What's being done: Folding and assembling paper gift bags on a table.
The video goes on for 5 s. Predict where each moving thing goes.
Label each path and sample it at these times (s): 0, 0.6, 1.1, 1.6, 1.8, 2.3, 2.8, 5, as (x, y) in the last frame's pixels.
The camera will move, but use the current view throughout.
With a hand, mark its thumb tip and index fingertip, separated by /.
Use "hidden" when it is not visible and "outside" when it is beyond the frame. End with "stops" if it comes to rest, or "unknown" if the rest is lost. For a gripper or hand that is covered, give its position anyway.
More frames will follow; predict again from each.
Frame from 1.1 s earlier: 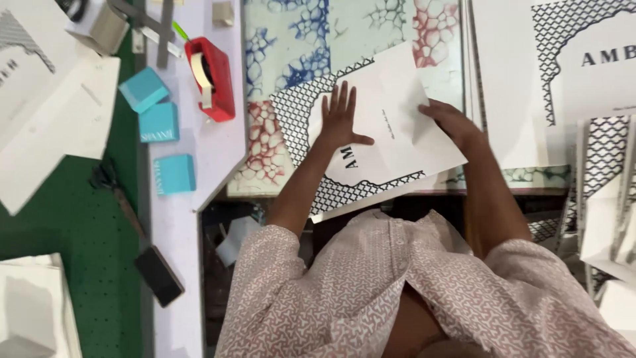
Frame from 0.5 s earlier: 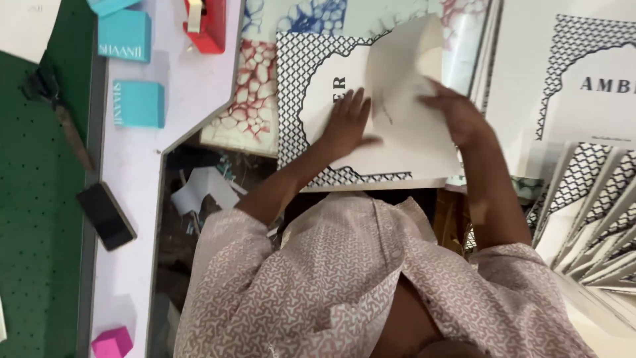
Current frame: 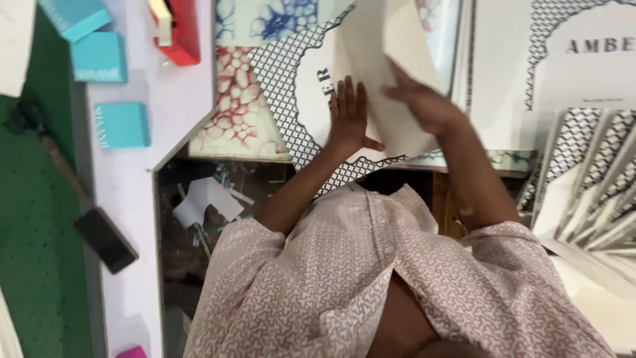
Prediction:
white paper gift bag with black lattice print: (353, 92) (343, 96) (352, 98) (345, 82) (343, 79) (343, 90) (351, 91) hidden
left hand: (384, 151)/(358, 86) (340, 99)/(337, 80) (374, 85)/(369, 78) (414, 151)/(402, 130) (404, 139)/(401, 113) (398, 152)/(403, 130) (381, 162)/(380, 155) unknown
right hand: (385, 83)/(385, 54) (326, 166)/(328, 140) (392, 157)/(395, 145) (383, 169)/(388, 155) (377, 157)/(381, 143) (420, 138)/(422, 130) (401, 165)/(400, 155) unknown

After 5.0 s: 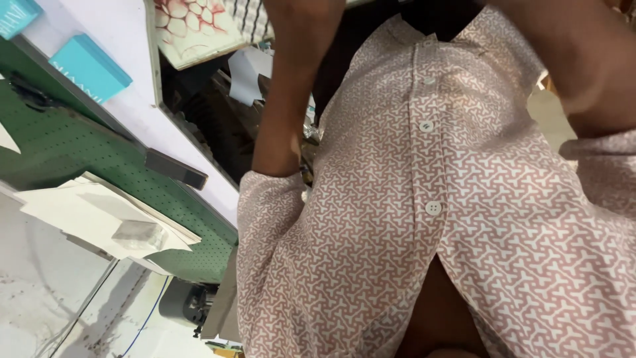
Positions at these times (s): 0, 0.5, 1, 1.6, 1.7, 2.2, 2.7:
white paper gift bag with black lattice print: hidden (398, 61) (365, 23) outside outside outside outside

